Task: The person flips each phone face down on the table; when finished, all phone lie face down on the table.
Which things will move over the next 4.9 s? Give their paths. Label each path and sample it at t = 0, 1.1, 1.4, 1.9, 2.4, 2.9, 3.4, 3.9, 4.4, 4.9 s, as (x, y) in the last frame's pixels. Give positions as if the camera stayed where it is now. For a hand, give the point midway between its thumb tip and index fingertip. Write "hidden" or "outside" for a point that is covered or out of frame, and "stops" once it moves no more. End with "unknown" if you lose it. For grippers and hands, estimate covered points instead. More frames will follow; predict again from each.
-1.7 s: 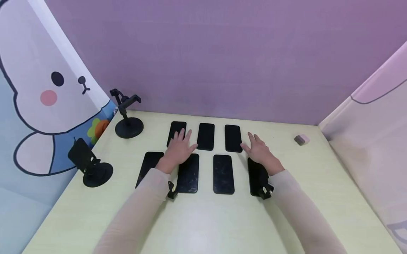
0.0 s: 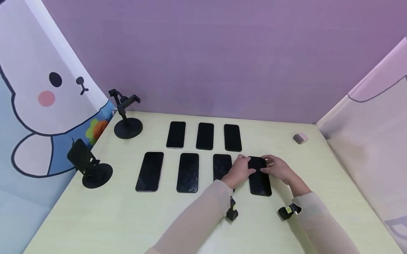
left hand: (252, 163) (258, 160) (258, 156) (255, 153) (250, 159) (248, 161) (248, 161) (239, 156) (217, 158) (216, 161)
right hand: (261, 164) (262, 154) (260, 154) (257, 159) (256, 162) (256, 163) (256, 164) (247, 157) (229, 161) (225, 161)

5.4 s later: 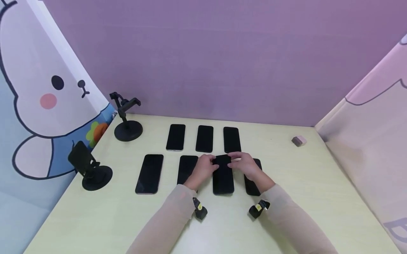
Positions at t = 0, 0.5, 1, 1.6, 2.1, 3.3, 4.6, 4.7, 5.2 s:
left hand: (216, 162) (223, 161) (225, 155) (219, 153) (215, 159) (213, 163) (183, 160) stops
right hand: (227, 160) (229, 156) (228, 156) (223, 162) (222, 164) (220, 162) (191, 161) (191, 161) (193, 158)

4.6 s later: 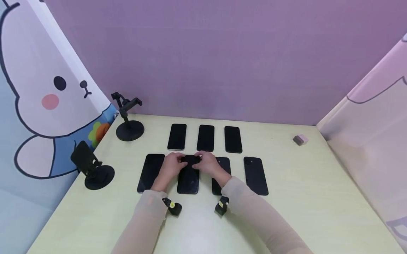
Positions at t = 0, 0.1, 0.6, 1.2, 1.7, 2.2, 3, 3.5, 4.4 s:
left hand: (184, 160) (185, 160) (187, 160) (192, 155) (191, 151) (187, 152) (182, 159) (182, 160) (144, 159)
right hand: (192, 161) (192, 160) (194, 157) (195, 153) (193, 153) (190, 159) (190, 161) (190, 162) (157, 160)

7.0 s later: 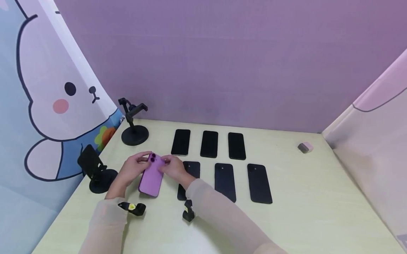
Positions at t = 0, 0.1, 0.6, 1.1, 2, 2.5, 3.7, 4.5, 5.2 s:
left hand: (149, 157) (149, 159) (149, 163) (149, 163) (172, 147) (174, 148) (179, 144) (178, 139) (174, 145)
right hand: (158, 163) (158, 164) (157, 166) (157, 166) (183, 147) (181, 148) (183, 139) (181, 143) (181, 148)

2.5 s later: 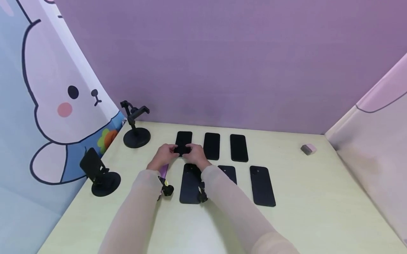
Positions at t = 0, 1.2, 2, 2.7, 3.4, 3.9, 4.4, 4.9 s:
left hand: (176, 150) (181, 146) (180, 141) (176, 147) (174, 149) (191, 145) (205, 149) (205, 151)
right hand: (183, 150) (185, 141) (183, 145) (183, 150) (182, 150) (198, 147) (211, 149) (212, 151)

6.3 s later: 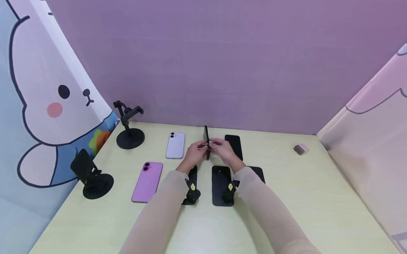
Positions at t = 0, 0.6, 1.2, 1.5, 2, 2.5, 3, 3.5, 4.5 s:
left hand: (206, 143) (202, 141) (198, 148) (197, 150) (196, 151) (213, 149) (229, 153) (229, 154) (232, 152)
right hand: (208, 142) (204, 147) (203, 151) (203, 151) (203, 152) (228, 148) (235, 153) (235, 153) (239, 146)

